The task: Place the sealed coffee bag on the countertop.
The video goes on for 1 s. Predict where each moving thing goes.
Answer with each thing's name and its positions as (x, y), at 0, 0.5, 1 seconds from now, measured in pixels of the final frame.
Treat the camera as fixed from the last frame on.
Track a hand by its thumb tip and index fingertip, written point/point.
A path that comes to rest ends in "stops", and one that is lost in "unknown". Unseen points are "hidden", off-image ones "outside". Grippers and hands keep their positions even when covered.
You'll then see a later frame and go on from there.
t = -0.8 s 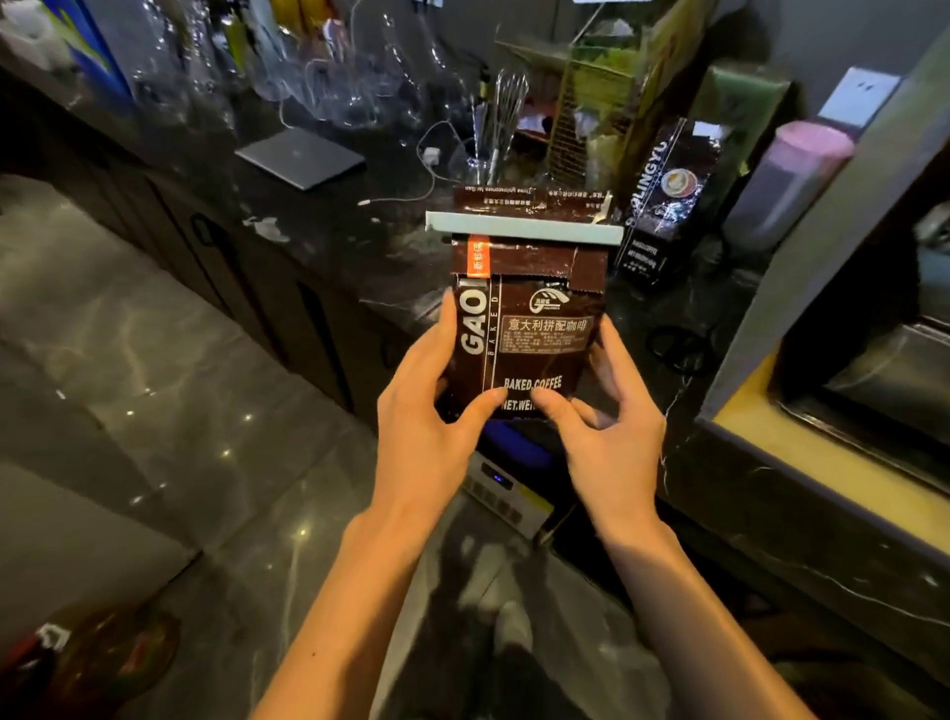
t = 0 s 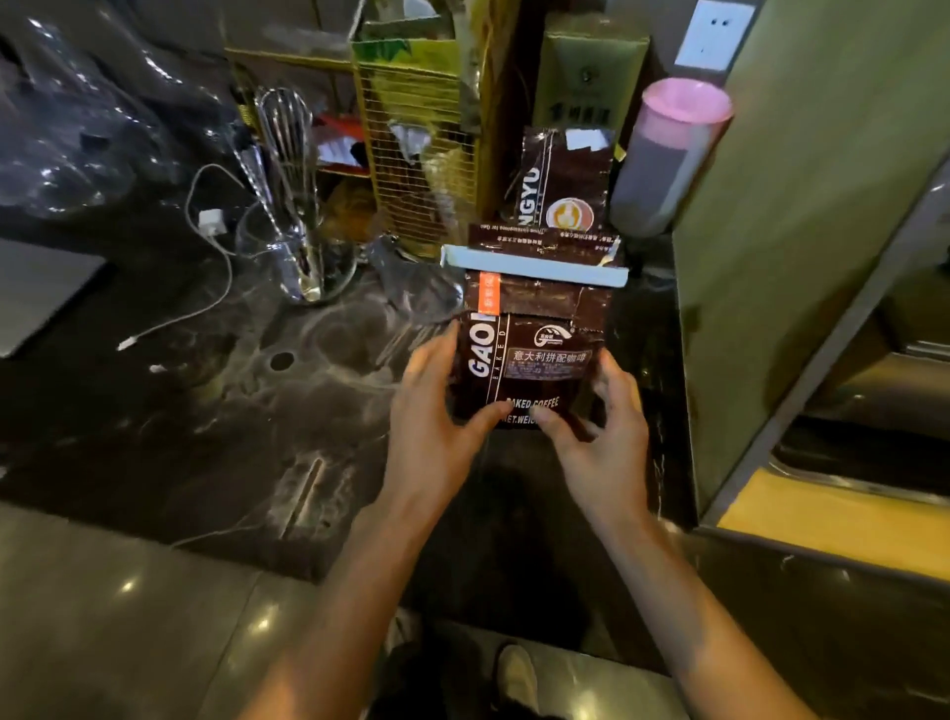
left hand: (508, 402)/(464, 316) (521, 380)/(499, 323) (527, 377)/(502, 323)
right hand: (531, 407)/(589, 341) (537, 389)/(583, 349) (544, 381)/(581, 348)

